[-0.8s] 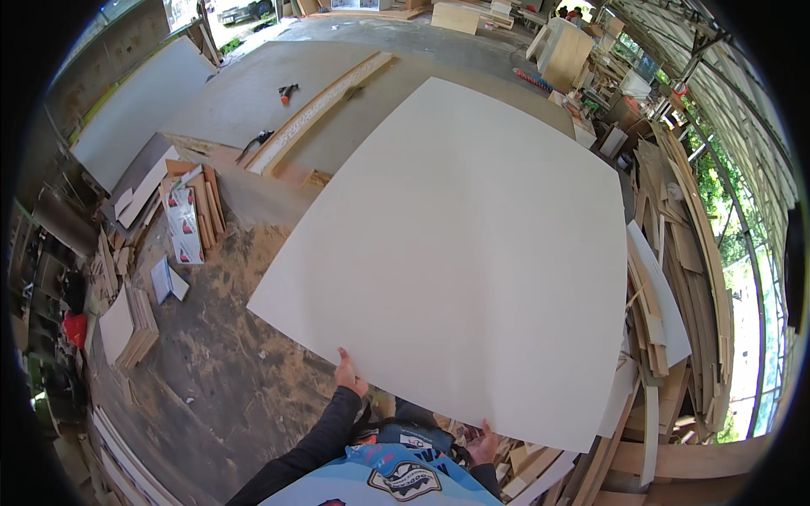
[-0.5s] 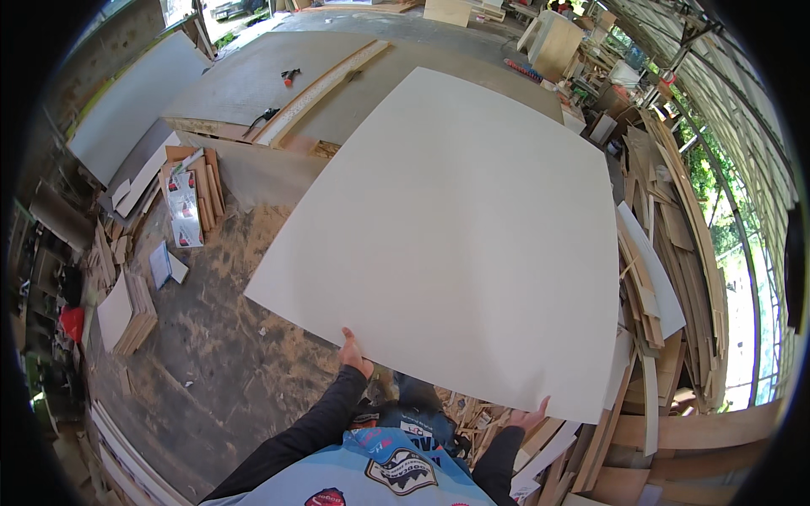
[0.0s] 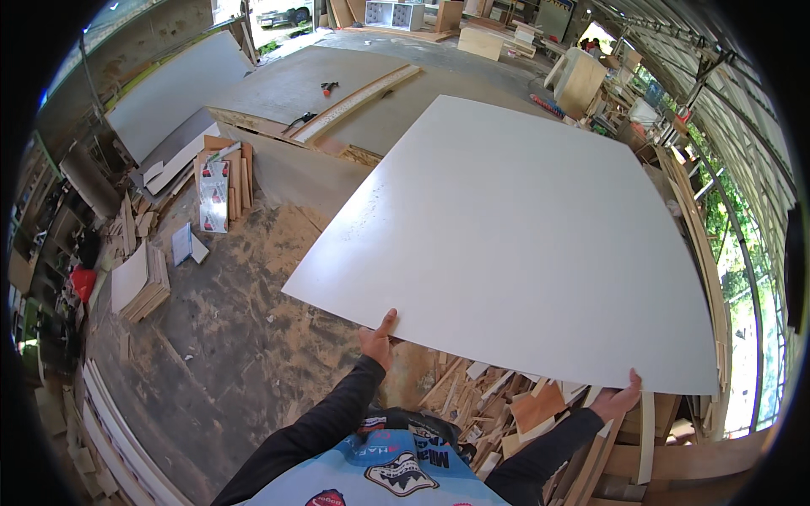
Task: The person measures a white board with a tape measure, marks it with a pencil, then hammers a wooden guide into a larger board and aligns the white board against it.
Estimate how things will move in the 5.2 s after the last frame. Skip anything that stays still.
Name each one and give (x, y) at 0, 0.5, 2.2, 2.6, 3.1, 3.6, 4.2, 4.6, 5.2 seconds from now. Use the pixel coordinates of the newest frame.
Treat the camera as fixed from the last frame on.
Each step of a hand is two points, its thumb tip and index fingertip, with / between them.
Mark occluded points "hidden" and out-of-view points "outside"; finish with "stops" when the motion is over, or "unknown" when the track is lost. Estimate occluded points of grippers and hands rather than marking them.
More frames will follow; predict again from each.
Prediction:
large white-faced plywood board: (519, 234) (607, 283) (112, 360) outside outside (234, 488) outside (279, 487) (233, 471)
left hand: (394, 308)/(391, 306) (372, 363)/(373, 356) outside outside outside outside unknown
right hand: (636, 371)/(641, 363) (757, 384)/(757, 354) unknown

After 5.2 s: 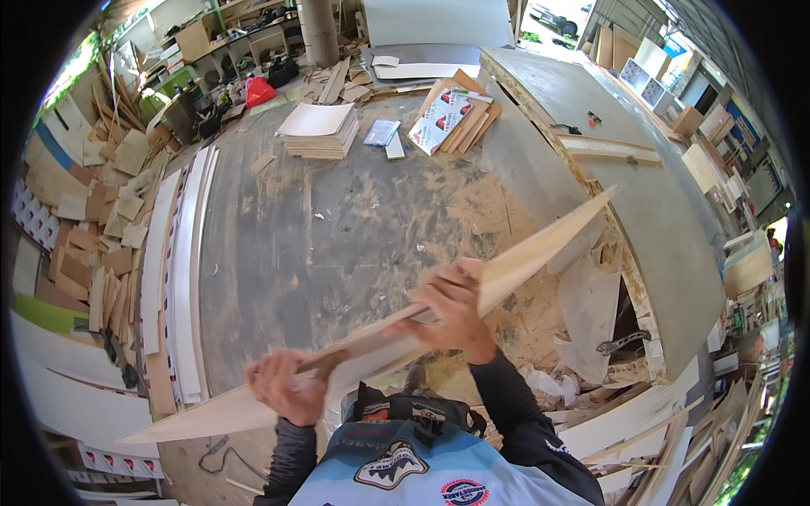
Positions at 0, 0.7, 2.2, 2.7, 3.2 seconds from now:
large white-faced plywood board: (392, 342) (346, 172) (329, 37) hidden hidden
left hand: (333, 360)/(303, 360) (131, 239)/(117, 250) outside/(251, 5) unknown
right hand: (387, 327)/(420, 307) (435, 247)/(441, 237) (424, 133)/(426, 137) (419, 131)/(421, 136) (429, 92)/(429, 95)

